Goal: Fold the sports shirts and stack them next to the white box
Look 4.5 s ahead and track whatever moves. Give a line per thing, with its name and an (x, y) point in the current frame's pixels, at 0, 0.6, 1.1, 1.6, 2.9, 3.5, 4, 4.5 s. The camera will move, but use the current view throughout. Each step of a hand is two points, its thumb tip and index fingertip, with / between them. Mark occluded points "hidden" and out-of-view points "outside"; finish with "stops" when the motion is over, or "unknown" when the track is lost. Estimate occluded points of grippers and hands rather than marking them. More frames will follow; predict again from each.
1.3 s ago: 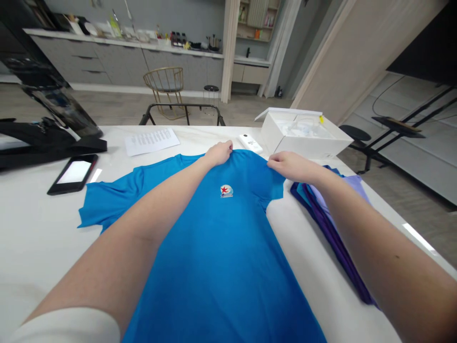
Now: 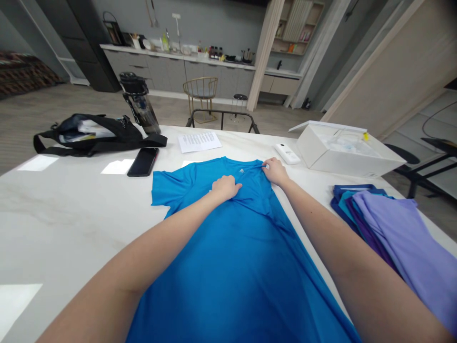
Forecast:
bright blue sports shirt: (232, 243) (222, 240) (220, 243) (222, 251) (226, 302) (222, 337) (219, 341) outside
left hand: (240, 184)/(232, 185) (226, 168)/(222, 170) (221, 174)/(225, 168) (234, 192)/(235, 181) (292, 285)/(290, 278) outside outside outside
right hand: (263, 167)/(262, 166) (264, 161)/(262, 161) (263, 163)/(265, 159) (251, 176)/(254, 168) outside outside outside outside

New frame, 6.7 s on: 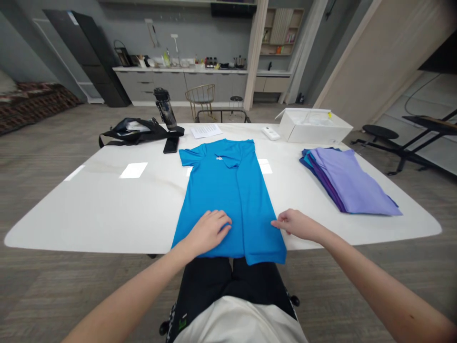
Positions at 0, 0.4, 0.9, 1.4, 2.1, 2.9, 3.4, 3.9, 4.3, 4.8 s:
bright blue sports shirt: (227, 193) (224, 200) (224, 191) (222, 189) (231, 193) (235, 190) (236, 192) (239, 198) (238, 200) (239, 203)
left hand: (229, 226)/(231, 224) (188, 158)/(189, 157) (186, 149)/(186, 149) (183, 151)/(180, 152) (219, 142)/(221, 141) (221, 136)/(220, 137) (227, 148)/(226, 146) (223, 181)/(219, 184) (209, 201)/(206, 204) (201, 214)/(196, 220)
right hand: (270, 222)/(283, 231) (224, 166)/(226, 170) (205, 144)/(204, 141) (204, 141)/(203, 142) (238, 147)/(242, 152) (246, 137)/(250, 138) (243, 149)/(243, 148) (230, 178)/(225, 176) (221, 187)/(219, 186) (223, 187)/(220, 187)

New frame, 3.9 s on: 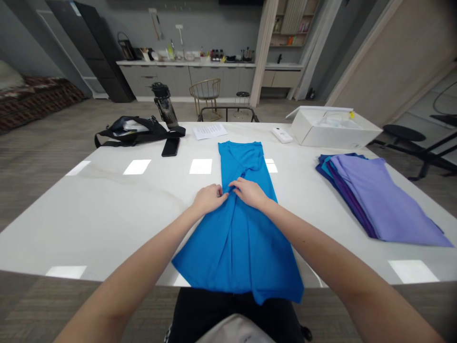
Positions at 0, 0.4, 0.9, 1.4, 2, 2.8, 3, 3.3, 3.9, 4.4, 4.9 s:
bright blue sports shirt: (245, 214) (244, 218) (247, 227) (252, 221) (256, 232) (254, 235) (255, 236) (255, 231) stops
left hand: (227, 194)/(222, 196) (210, 219)/(207, 222) (199, 243)/(193, 250) (239, 281)/(238, 282) (241, 293)/(243, 293) (237, 299)/(234, 289) (227, 300)/(229, 296) (223, 310)/(227, 309) (219, 316)/(219, 325) (211, 315)/(221, 308) (223, 301)/(232, 298)
right hand: (235, 190)/(229, 187) (224, 202)/(222, 200) (227, 204)/(223, 203) (254, 239)/(247, 232) (266, 283)/(259, 278) (275, 294)/(265, 284) (286, 292)/(274, 283) (288, 304)/(280, 299) (278, 317)/(274, 315) (306, 308)/(295, 301) (307, 302)/(302, 300)

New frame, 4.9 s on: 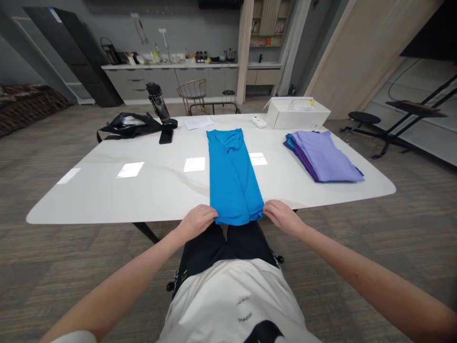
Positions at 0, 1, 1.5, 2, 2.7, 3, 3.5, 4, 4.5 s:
bright blue sports shirt: (232, 175) (230, 159) (230, 157) (230, 158) (229, 157) (229, 153) (228, 144) (228, 148) (228, 153)
left hand: (213, 217)/(219, 217) (212, 159)/(210, 161) (218, 153)/(220, 153) (217, 159)/(214, 161) (215, 158)/(211, 159) (214, 145)/(213, 146) (214, 121)/(213, 122) (210, 125)/(209, 124) (225, 132)/(224, 130)
right hand: (265, 211)/(264, 213) (252, 158)/(255, 162) (246, 160)/(250, 164) (245, 163)/(250, 162) (246, 158)/(248, 158) (247, 145)/(249, 147) (240, 119)/(241, 120) (239, 123)/(239, 124) (226, 131)/(228, 129)

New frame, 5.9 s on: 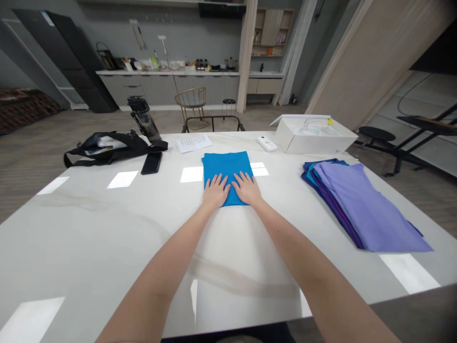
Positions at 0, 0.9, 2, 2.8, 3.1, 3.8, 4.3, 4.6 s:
bright blue sports shirt: (229, 177) (230, 180) (237, 240) (237, 243) (237, 237) outside (396, 265) (423, 261)
left hand: (229, 186)/(227, 177) (221, 208)/(220, 195) (206, 280)/(207, 273) (212, 201)/(206, 197) (214, 193)/(213, 186) outside (372, 235)/(367, 235) (418, 220)/(414, 219)
right hand: (233, 183)/(235, 175) (248, 203)/(249, 191) (281, 277)/(280, 279) (252, 198)/(257, 194) (258, 191)/(261, 188) unknown

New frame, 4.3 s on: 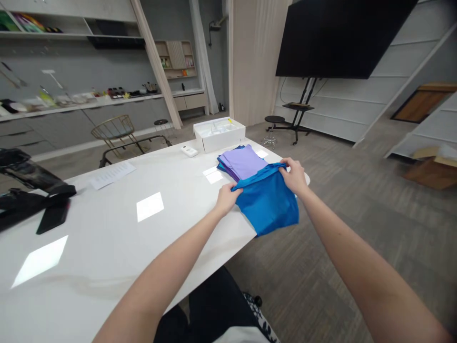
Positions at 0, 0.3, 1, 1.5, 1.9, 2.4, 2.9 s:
bright blue sports shirt: (268, 199) (270, 190) (254, 172) (252, 176) (252, 172) stops
left hand: (242, 188)/(242, 189) (247, 168)/(248, 169) (223, 152)/(222, 154) (240, 157)/(236, 153) (254, 172)/(250, 162) (244, 200)/(243, 183) (99, 227)/(95, 218)
right hand: (281, 166)/(279, 163) (283, 148)/(283, 145) (248, 142)/(248, 140) (243, 151)/(243, 151) (252, 159)/(250, 156) (260, 175)/(260, 168) (166, 199)/(167, 198)

